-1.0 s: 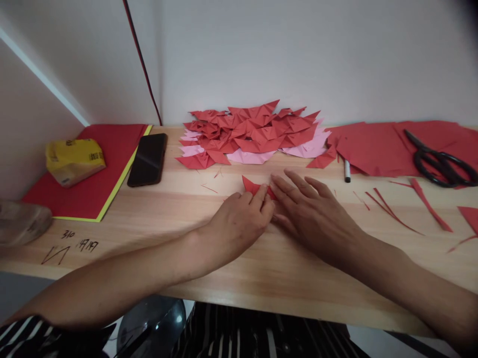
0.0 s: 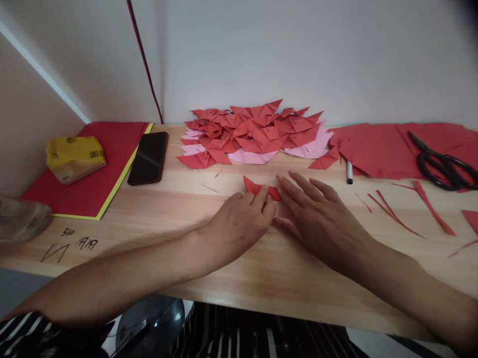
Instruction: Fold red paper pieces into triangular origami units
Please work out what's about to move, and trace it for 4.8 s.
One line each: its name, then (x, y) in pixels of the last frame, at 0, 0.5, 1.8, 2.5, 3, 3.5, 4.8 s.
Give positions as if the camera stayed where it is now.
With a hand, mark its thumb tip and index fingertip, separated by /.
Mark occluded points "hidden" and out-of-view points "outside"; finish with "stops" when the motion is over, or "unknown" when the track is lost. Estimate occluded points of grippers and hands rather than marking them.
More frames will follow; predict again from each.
folded red paper origami piece: (271, 192) (269, 192) (253, 186) (268, 189) (252, 188) (267, 189) (254, 187)
right hand: (276, 214)/(275, 189) (277, 213)/(274, 190) (273, 218)/(268, 191) (276, 224)/(278, 193) (267, 214)/(263, 185) (274, 216)/(276, 185) (271, 218)/(267, 188)

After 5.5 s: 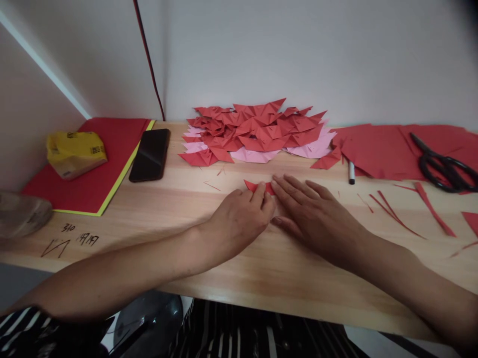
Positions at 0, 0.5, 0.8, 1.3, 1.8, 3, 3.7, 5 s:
folded red paper origami piece: (267, 187) (267, 188) (268, 188) (271, 189) (256, 186) (269, 189) stops
right hand: (274, 216)/(272, 185) (274, 213)/(270, 183) (275, 210)/(272, 182) (282, 215)/(282, 185) (271, 216)/(269, 187) (281, 210)/(278, 186) (273, 211)/(270, 185) (277, 212)/(275, 187)

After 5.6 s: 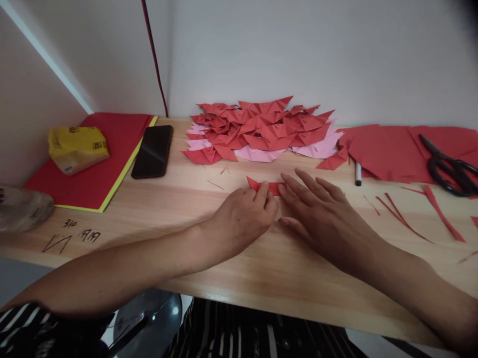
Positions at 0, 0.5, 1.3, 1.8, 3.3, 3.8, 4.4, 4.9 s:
folded red paper origami piece: (273, 188) (272, 188) (274, 188) (260, 185) (274, 188) stops
right hand: (284, 214)/(280, 190) (283, 214)/(278, 188) (285, 209)/(282, 184) (278, 211)/(272, 184) (285, 210)/(284, 182) (285, 216)/(284, 186) (282, 219)/(279, 193) (282, 218)/(279, 191)

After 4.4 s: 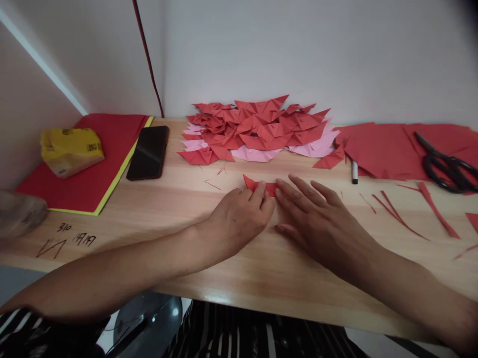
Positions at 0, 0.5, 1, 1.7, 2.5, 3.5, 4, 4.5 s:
folded red paper origami piece: (270, 188) (269, 187) (269, 185) (269, 185) (269, 186) (253, 185) (269, 185) (269, 186)
right hand: (280, 219)/(276, 193) (280, 218)/(276, 191) (280, 212)/(277, 185) (280, 211)/(277, 185) (281, 211)/(277, 185) (272, 212)/(267, 185) (277, 209)/(279, 181) (281, 214)/(276, 191)

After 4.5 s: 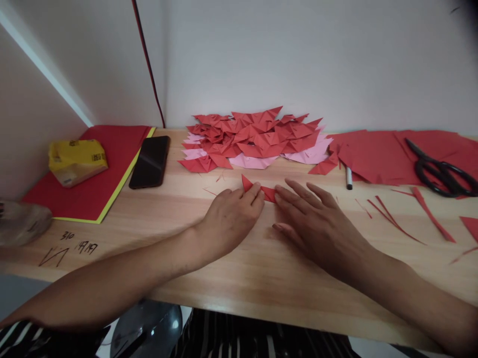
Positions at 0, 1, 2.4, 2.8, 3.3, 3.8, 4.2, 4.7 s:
folded red paper origami piece: (267, 193) (270, 191) (284, 181) (269, 173) (271, 186) (279, 188) (281, 191) (283, 194)
left hand: (249, 208)/(261, 195) (255, 205)/(264, 197) (293, 183)/(277, 160) (281, 177)/(279, 179) (284, 190)/(279, 177) (289, 195)/(296, 189) (294, 199)/(304, 201) (288, 201)/(298, 200)
right hand: (278, 220)/(274, 198) (275, 198)/(280, 193) (304, 180)/(312, 188) (303, 188)/(305, 157) (288, 205)/(284, 201) (296, 198)/(302, 195) (299, 196)/(303, 192) (299, 191)/(301, 192)

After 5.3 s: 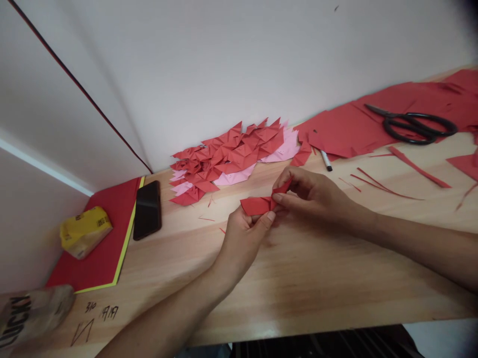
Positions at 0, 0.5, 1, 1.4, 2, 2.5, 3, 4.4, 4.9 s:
left hand: (279, 211)/(285, 205) (276, 208)/(286, 207) (275, 208)/(280, 204) (278, 207)/(281, 209) (282, 213)/(282, 218) (282, 213)/(283, 228) (275, 207)/(282, 219) (275, 209)/(270, 205) (274, 206)/(271, 207)
right hand: (275, 197)/(281, 196) (273, 197)/(280, 195) (269, 199)/(273, 201) (271, 203)/(276, 209) (271, 215)/(293, 230) (272, 209)/(290, 222) (271, 199)/(286, 214) (270, 209)/(273, 213) (271, 213)/(273, 216)

